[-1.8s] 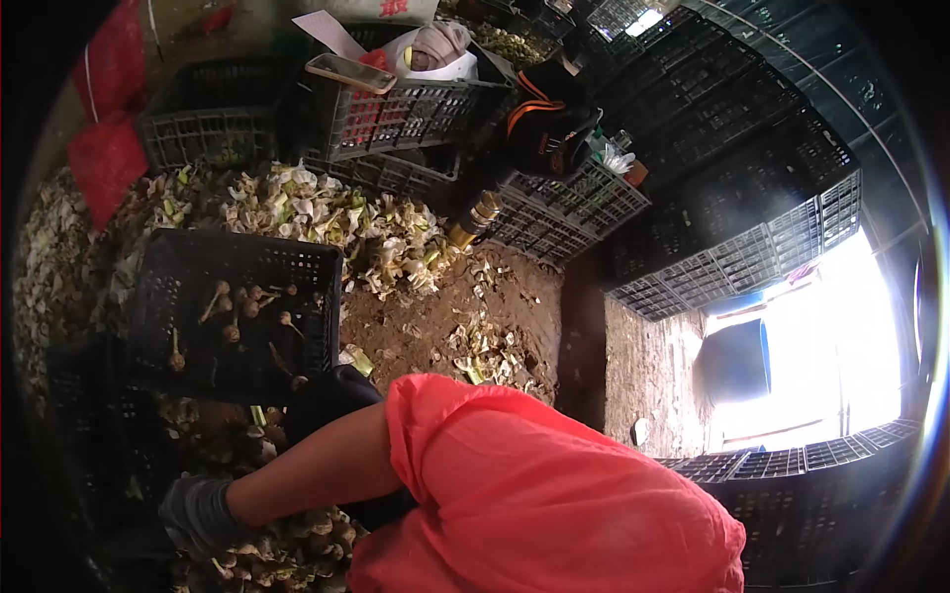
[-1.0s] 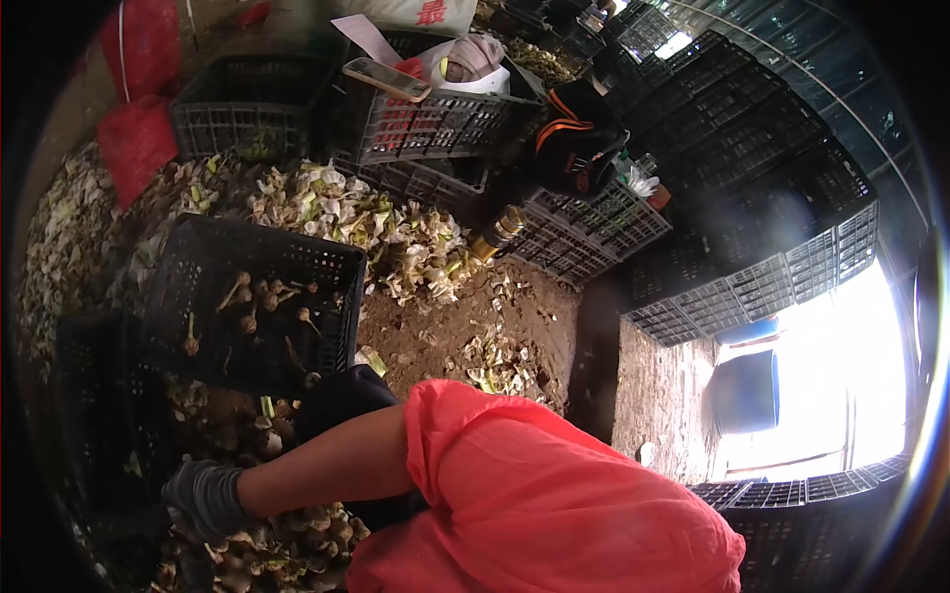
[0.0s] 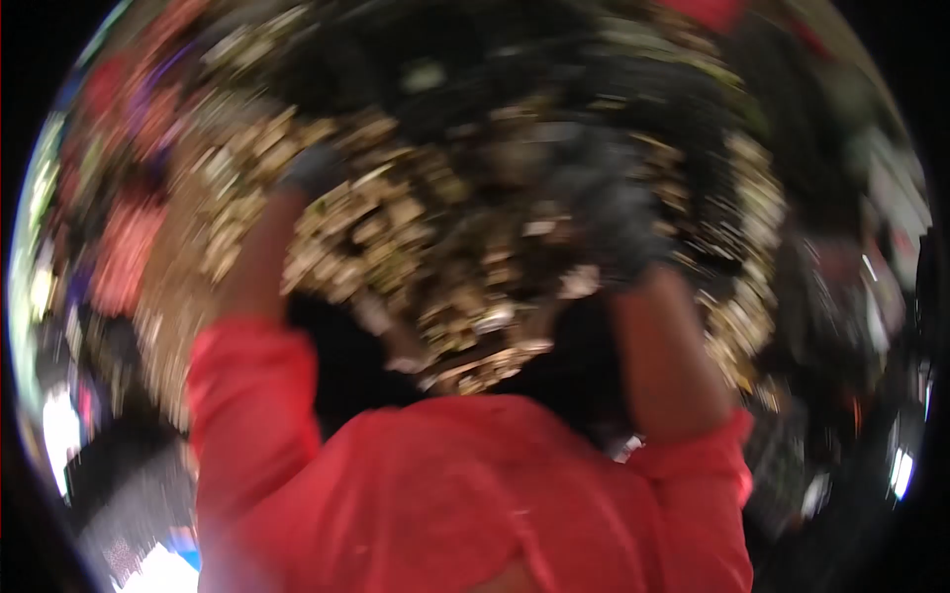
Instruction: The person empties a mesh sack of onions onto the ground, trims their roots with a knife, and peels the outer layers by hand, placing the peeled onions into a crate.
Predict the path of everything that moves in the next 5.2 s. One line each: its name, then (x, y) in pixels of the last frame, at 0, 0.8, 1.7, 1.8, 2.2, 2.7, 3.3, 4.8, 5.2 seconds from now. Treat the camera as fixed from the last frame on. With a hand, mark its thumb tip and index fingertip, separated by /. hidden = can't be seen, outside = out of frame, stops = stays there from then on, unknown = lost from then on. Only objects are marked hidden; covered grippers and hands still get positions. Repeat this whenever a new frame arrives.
cleaver knife with wooden handle: hidden hidden hidden hidden (397, 224) (440, 245) (509, 260) (454, 253) (513, 249)
dirty bulb with stalk: hidden hidden hidden (393, 177) (404, 253) (436, 223) (480, 273) (456, 223) (465, 256)
left hand: (350, 166)/(351, 152) (354, 250)/(357, 222) (356, 171)/(387, 147) (371, 179)/(415, 149) (423, 272)/(407, 205) (441, 242)/(444, 218) (486, 303)/(493, 269) (477, 267)/(465, 232) (488, 293)/(469, 238)
right hand: (523, 154)/(524, 154) (395, 191)/(409, 184) (545, 143)/(551, 133) (491, 144)/(486, 173) (460, 265)/(480, 241) (512, 256)/(508, 240) (562, 275)/(564, 262) (527, 270)/(527, 252) (579, 273)/(575, 251)

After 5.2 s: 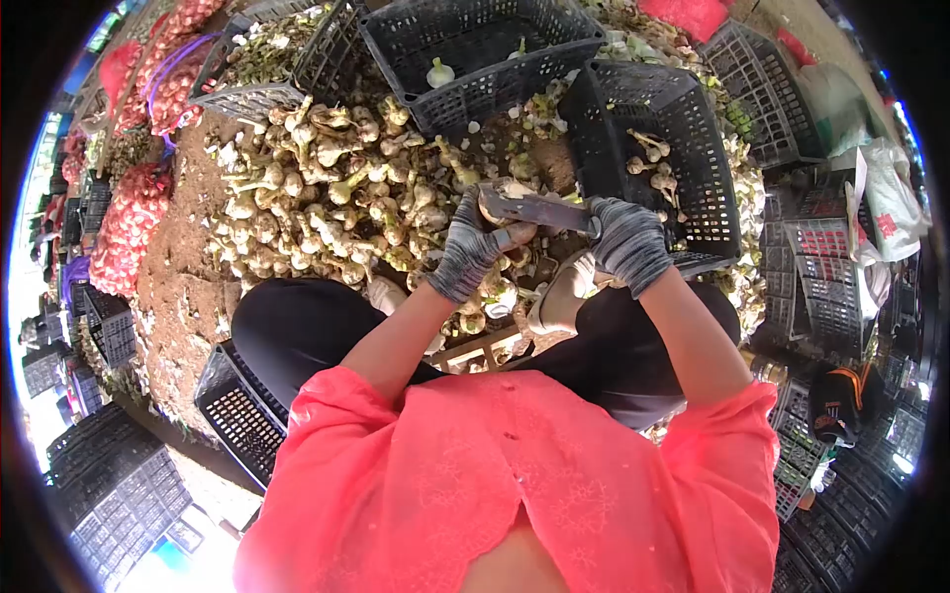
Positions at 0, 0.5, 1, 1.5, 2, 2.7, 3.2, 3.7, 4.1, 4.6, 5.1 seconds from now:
cleaver knife with wooden handle: (540, 212) (594, 143) (547, 127) (473, 217) (577, 151) (501, 209) (515, 194) (562, 137) (529, 146) (502, 143) (491, 156)
dirty bulb with stalk: (506, 203) (501, 211) (511, 193) (493, 182) (478, 178) (488, 181) (499, 183) hidden hidden hidden hidden
left hand: (529, 232)/(507, 192) (522, 252)/(503, 181) (529, 237)/(509, 159) (460, 183)/(470, 181) (514, 206)/(476, 156) (517, 219)/(522, 192) (477, 171)/(486, 167) (477, 218)/(467, 216) (355, 189)/(347, 186) (278, 178)/(270, 178) (444, 139)/(466, 135)
right hand: (600, 232)/(595, 215) (577, 201)/(579, 202) (540, 196)/(559, 199) (548, 232)/(542, 212) (573, 206)/(592, 199) (535, 235)/(545, 189) (569, 219)/(582, 196) (589, 197)/(597, 180) (559, 197)/(565, 174) (533, 179)/(538, 163) (540, 186)/(552, 165)

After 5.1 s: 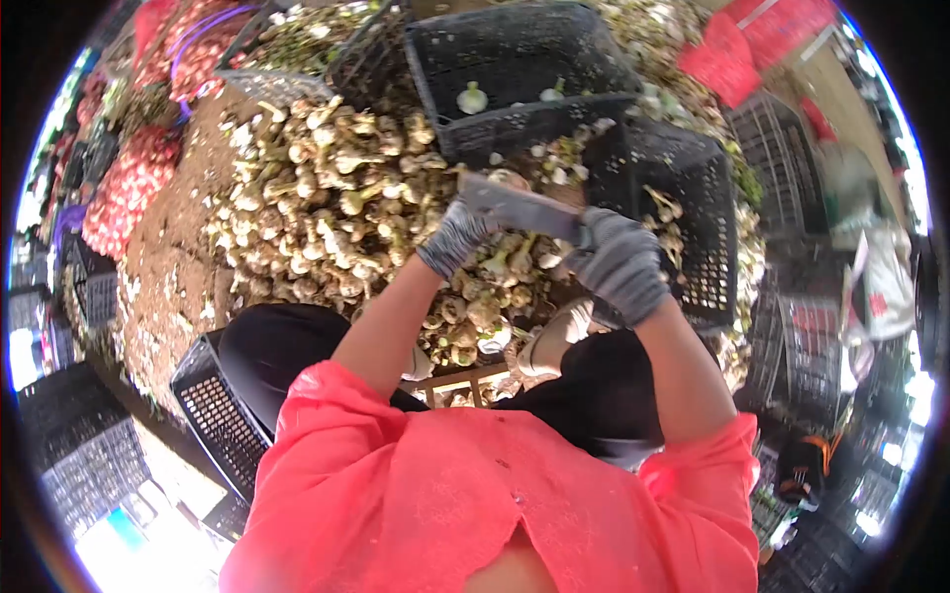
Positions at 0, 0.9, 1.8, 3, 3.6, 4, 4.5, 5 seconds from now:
cleaver knife with wooden handle: (525, 209) (661, 212) (614, 234) (506, 188) (512, 128) (544, 131) (587, 137) (631, 147)
dirty bulb with stalk: (503, 188) (575, 256) (535, 228) hidden hidden hidden hidden hidden
left hand: (477, 178)/(498, 176) (581, 280)/(581, 229) (545, 231)/(541, 217) (250, 198)/(245, 194) (277, 159)/(260, 156) unknown
right hand: (568, 249)/(583, 230) (632, 266)/(631, 256) (627, 277)/(647, 267) (556, 220)/(567, 214) (519, 203)/(531, 201) (595, 224)/(600, 225) (657, 308)/(664, 314) (630, 232)/(628, 248)

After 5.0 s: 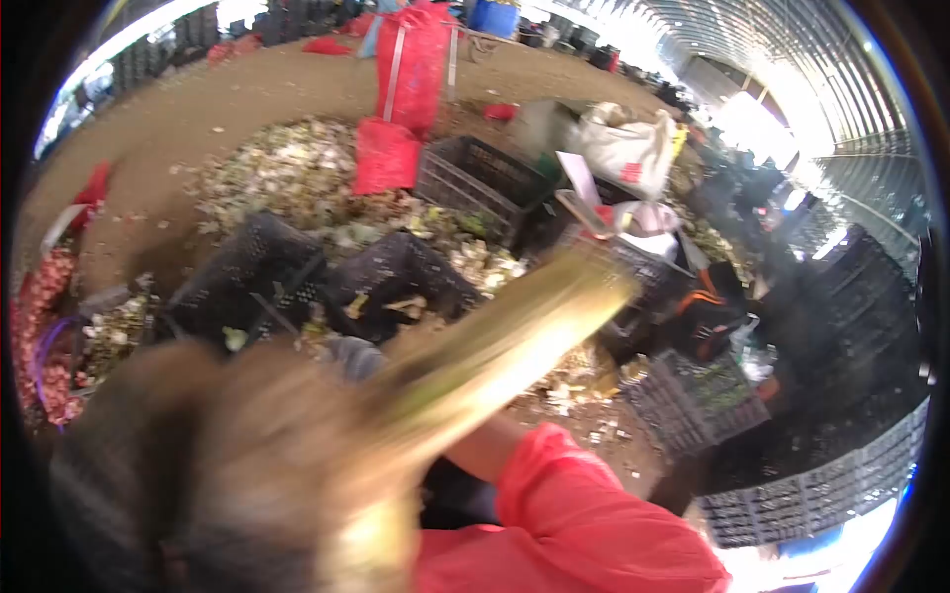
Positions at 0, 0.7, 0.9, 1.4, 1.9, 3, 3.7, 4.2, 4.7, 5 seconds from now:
cleaver knife with wooden handle: (279, 319) (267, 319) (245, 333) (275, 446) (288, 434) (336, 368) (298, 397) (269, 389) (279, 304) (257, 332)
dirty bulb with long stalk: (304, 460) (281, 390) (270, 405) (277, 419) (280, 429) (272, 439) hidden hidden hidden hidden
left hand: (437, 494)/(429, 397) (303, 431)/(281, 393) (287, 422)/(267, 386) (258, 423)/(271, 409) (271, 432)/(280, 416) (291, 456)/(270, 428) (234, 448)/(230, 442) (202, 435)/(191, 436) (258, 381)/(264, 370) (265, 370)/(282, 360)
right hand: (318, 366)/(329, 375) (296, 387)/(296, 373) (283, 386)/(288, 366) (315, 424)/(304, 414) (327, 415)/(322, 406) (370, 382)/(373, 372) (314, 408)/(316, 394) (295, 400)/(298, 389) (292, 358)/(297, 351) (290, 375)/(304, 368)

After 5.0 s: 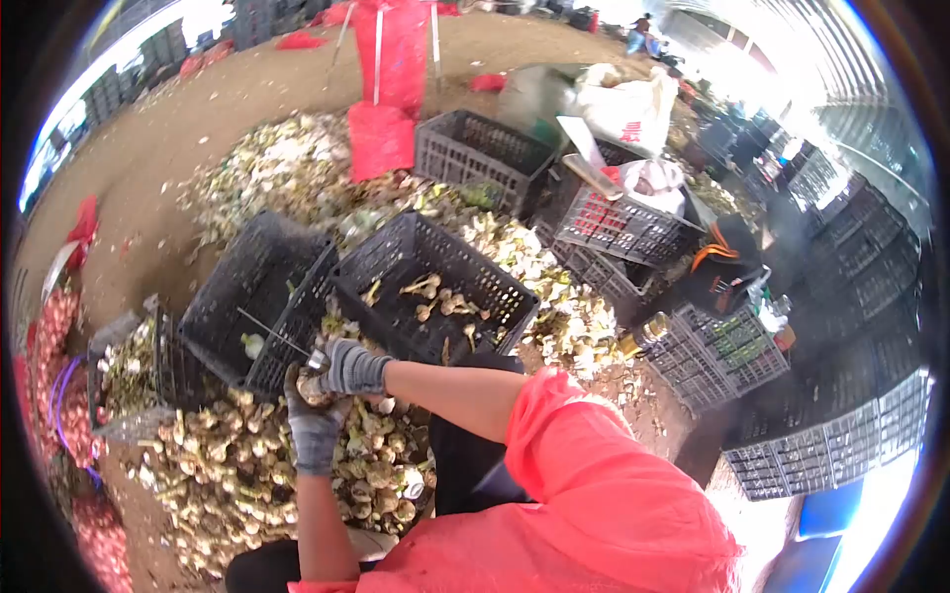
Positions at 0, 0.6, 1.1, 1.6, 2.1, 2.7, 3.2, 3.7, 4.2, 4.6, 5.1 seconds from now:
cleaver knife with wooden handle: (279, 337) (319, 422) (356, 339) (333, 401) (323, 373) (336, 392) (326, 335) (297, 365) (256, 401) (266, 383) (270, 390)
dirty bulb with stalk: (315, 384) (329, 386) (308, 401) (322, 398) (325, 413) (344, 417) hidden hidden hidden hidden hidden
left hand: (294, 375)/(309, 361) (315, 399)/(320, 389) (314, 403)/(305, 382) (325, 400)/(322, 388) (357, 427)/(338, 405) (355, 431)/(353, 413) (334, 440)/(333, 437) (341, 460)/(336, 460) (327, 467)/(325, 461) (248, 550)/(234, 538) outside
right hand: (319, 375)/(332, 365) (365, 400)/(357, 391) (397, 360)/(398, 350) (382, 390)/(373, 378) (367, 378)/(372, 371) (380, 381)/(384, 372) (356, 371)/(356, 368) (327, 395)/(327, 387) (291, 420)/(294, 414) (296, 402)/(299, 397) (296, 412)/(302, 404)

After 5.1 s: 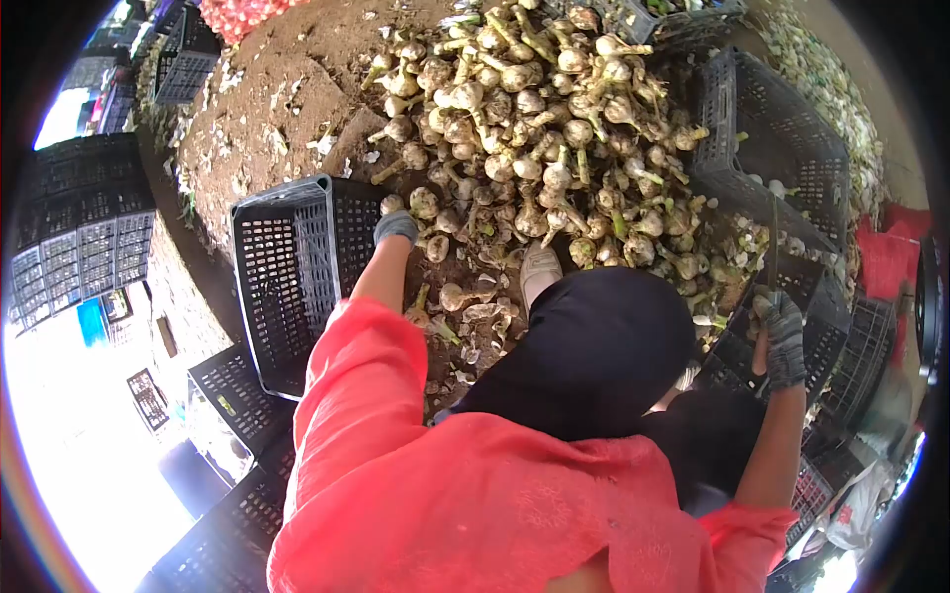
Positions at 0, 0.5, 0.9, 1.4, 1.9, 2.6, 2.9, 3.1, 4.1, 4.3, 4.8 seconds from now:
cleaver knife with wooden handle: (773, 252) (875, 284) (760, 363) (750, 352) (798, 360) (773, 378) (771, 380) (768, 361) (755, 295) (754, 290) (803, 337)
dirty bulb with stalk: hidden (821, 308) (771, 331) (739, 311) (770, 367) (736, 333) hidden hidden hidden hidden hidden
dirty brown bulb with stalk: hidden hidden hidden hidden hidden hidden hidden hidden (414, 158) (417, 187) (748, 184)
left hand: (412, 224)/(408, 214) (797, 346)/(805, 286) (765, 358)/(765, 325) (729, 303)/(736, 312) (760, 412)/(773, 352) (722, 365)/(736, 353) (663, 331)/(676, 299) (664, 330)/(665, 320) (422, 172)/(391, 154) (428, 186)/(414, 187) (749, 282)/(756, 152)
right hand: (759, 297)/(758, 292) (833, 340)/(824, 326) (773, 406)/(783, 394) (765, 394)/(774, 381) (772, 394)/(773, 393) (776, 408)/(778, 405) (765, 406)/(773, 402) (762, 396)/(775, 385) (753, 334)/(763, 329) (749, 323)/(760, 316) (804, 380)/(817, 364)

